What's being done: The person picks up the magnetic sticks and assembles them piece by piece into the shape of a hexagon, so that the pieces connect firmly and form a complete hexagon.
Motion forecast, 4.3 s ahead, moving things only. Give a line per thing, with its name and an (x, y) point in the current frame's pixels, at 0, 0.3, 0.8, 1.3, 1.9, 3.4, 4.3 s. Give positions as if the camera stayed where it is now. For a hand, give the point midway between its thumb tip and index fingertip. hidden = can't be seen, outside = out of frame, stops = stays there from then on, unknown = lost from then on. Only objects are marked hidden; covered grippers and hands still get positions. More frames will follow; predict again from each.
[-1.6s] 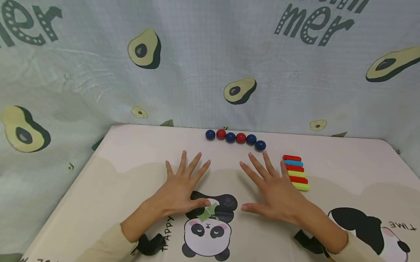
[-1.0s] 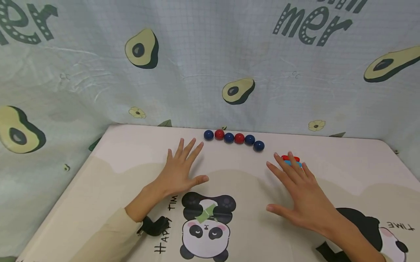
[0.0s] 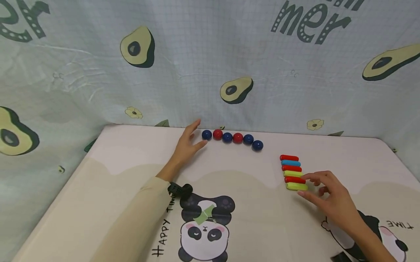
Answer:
dark blue magnetic ball: (207, 135) (207, 135) (206, 135) (206, 139) (206, 144) (227, 183) (214, 187)
yellow magnetic stick: (297, 186) (297, 186) (297, 187) (297, 188) (297, 183) (244, 183) (231, 181)
left hand: (200, 130) (199, 130) (206, 134) (206, 138) (206, 144) (227, 184) (227, 182)
right hand: (297, 186) (297, 189) (295, 190) (298, 190) (298, 186) (246, 184) (242, 175)

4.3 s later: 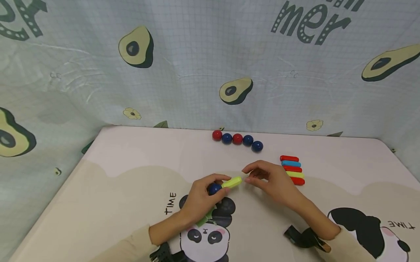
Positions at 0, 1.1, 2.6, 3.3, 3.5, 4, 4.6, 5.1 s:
dark blue magnetic ball: (215, 189) (212, 188) (211, 188) (216, 209) (213, 210) (210, 212) stops
yellow magnetic stick: (232, 183) (228, 182) (227, 182) (225, 189) (224, 189) (219, 195) stops
dark blue magnetic ball: (257, 146) (257, 146) (243, 175) (234, 178) (232, 178) (227, 179) (224, 177) (222, 177)
right hand: (242, 176) (254, 144) (240, 176) (232, 176) (236, 178) (282, 184) (296, 188) (295, 190)

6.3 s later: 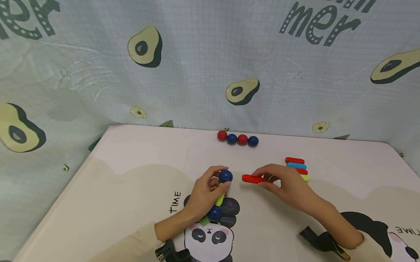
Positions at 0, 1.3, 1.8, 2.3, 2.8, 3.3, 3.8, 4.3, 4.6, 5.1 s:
dark blue magnetic ball: (215, 213) (225, 228) (225, 228) (225, 229) (225, 229) (225, 228) (225, 228) (226, 227) (227, 227) (239, 233)
yellow magnetic stick: (220, 196) (219, 209) (220, 209) (219, 209) (220, 209) (219, 209) (220, 208) (220, 207) (221, 208) (226, 216)
dark blue magnetic ball: (226, 177) (212, 186) (212, 187) (212, 187) (212, 188) (212, 187) (212, 186) (212, 186) (212, 187) (215, 202)
red magnetic stick: (253, 179) (225, 178) (226, 177) (227, 177) (227, 177) (227, 177) (227, 177) (226, 176) (226, 176) (223, 185)
dark blue magnetic ball: (253, 141) (253, 141) (253, 141) (253, 141) (254, 143) (252, 147) (245, 159) (240, 165) (237, 166) (231, 169)
right hand: (254, 181) (229, 172) (249, 142) (248, 140) (250, 141) (250, 145) (243, 156) (237, 162) (235, 164) (229, 167)

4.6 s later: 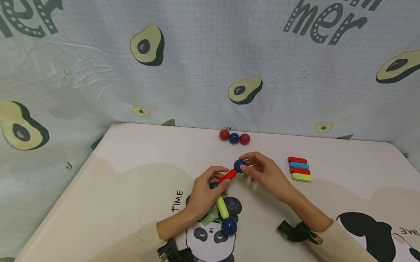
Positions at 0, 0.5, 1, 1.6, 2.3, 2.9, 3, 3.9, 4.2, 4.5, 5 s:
dark blue magnetic ball: (229, 226) (241, 233) (245, 232) stops
yellow magnetic stick: (222, 207) (228, 215) (229, 219) (228, 219) (227, 219) (228, 220) (227, 220) (227, 220) (227, 220) (228, 222) (227, 224)
dark blue magnetic ball: (214, 186) (217, 201) (215, 206) (214, 206) (214, 207) (215, 207) (214, 207) (214, 207) (214, 207) (213, 210) (209, 216)
red magnetic stick: (228, 176) (225, 185) (220, 190) (219, 191) (220, 190) (220, 191) (220, 191) (220, 191) (220, 191) (218, 194) (212, 201)
dark blue magnetic ball: (240, 166) (233, 169) (225, 171) (225, 172) (226, 171) (226, 171) (226, 171) (226, 172) (226, 172) (223, 174) (214, 177)
yellow magnetic stick: (302, 177) (302, 177) (302, 177) (302, 177) (302, 178) (298, 179) (295, 176) (249, 169) (243, 170) (240, 171) (230, 170)
right hand: (238, 163) (231, 166) (228, 167) (282, 177) (300, 181) (295, 181) (292, 178) (247, 171) (242, 172) (238, 172) (228, 170)

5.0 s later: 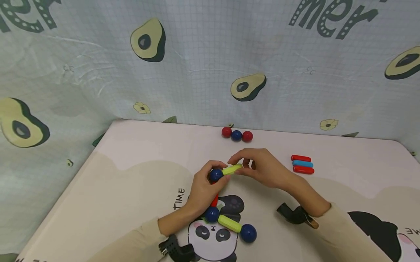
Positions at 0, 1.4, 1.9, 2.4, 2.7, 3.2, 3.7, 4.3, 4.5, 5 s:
yellow magnetic stick: (230, 223) (229, 223) (229, 224) (229, 223) (229, 224) (229, 223) (229, 228) (231, 235) stops
dark blue magnetic ball: (211, 215) (211, 215) (212, 215) (211, 215) (212, 214) (211, 215) (210, 222) (211, 230) stops
red magnetic stick: (215, 199) (215, 200) (214, 201) (215, 200) (214, 200) (214, 200) (210, 201) (209, 209) stops
dark blue magnetic ball: (216, 175) (216, 175) (215, 175) (216, 175) (215, 175) (215, 175) (213, 185) (211, 192) stops
yellow magnetic stick: (232, 169) (232, 169) (232, 170) (232, 169) (232, 169) (232, 169) (227, 174) (222, 174) stops
red magnetic ball: (247, 136) (247, 136) (250, 139) (252, 152) (250, 160) (247, 164) (240, 165) (230, 165) stops
right hand: (231, 169) (243, 136) (246, 139) (248, 154) (245, 162) (242, 166) (237, 166) (233, 166) (250, 166) (296, 173)

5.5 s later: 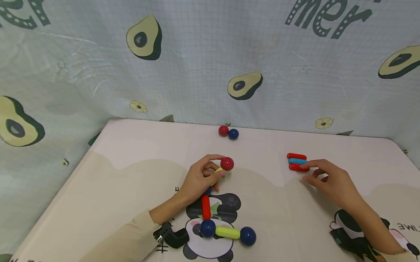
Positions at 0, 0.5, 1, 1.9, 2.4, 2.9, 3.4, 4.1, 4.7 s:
dark blue magnetic ball: (247, 236) (248, 236) (247, 235) (247, 235) (247, 236) (247, 230) (247, 223) stops
red magnetic stick: (206, 207) (206, 207) (206, 207) (206, 207) (206, 208) (204, 209) (201, 214) stops
dark blue magnetic ball: (208, 191) (208, 191) (208, 191) (207, 191) (207, 191) (200, 192) (193, 197) stops
yellow magnetic stick: (219, 172) (218, 172) (219, 172) (219, 171) (218, 171) (209, 179) (200, 183) stops
red magnetic ball: (227, 164) (227, 163) (227, 163) (227, 163) (226, 164) (220, 163) (207, 164) (203, 164) (203, 164)
red magnetic stick: (299, 167) (299, 170) (298, 170) (253, 168) (243, 166) (236, 163) (223, 161) (220, 162) (219, 162)
left hand: (222, 166) (221, 166) (222, 165) (221, 166) (221, 166) (219, 164) (214, 163) stops
right hand: (300, 174) (302, 174) (300, 173) (255, 169) (245, 167) (238, 164) (225, 161) (229, 152) (232, 135)

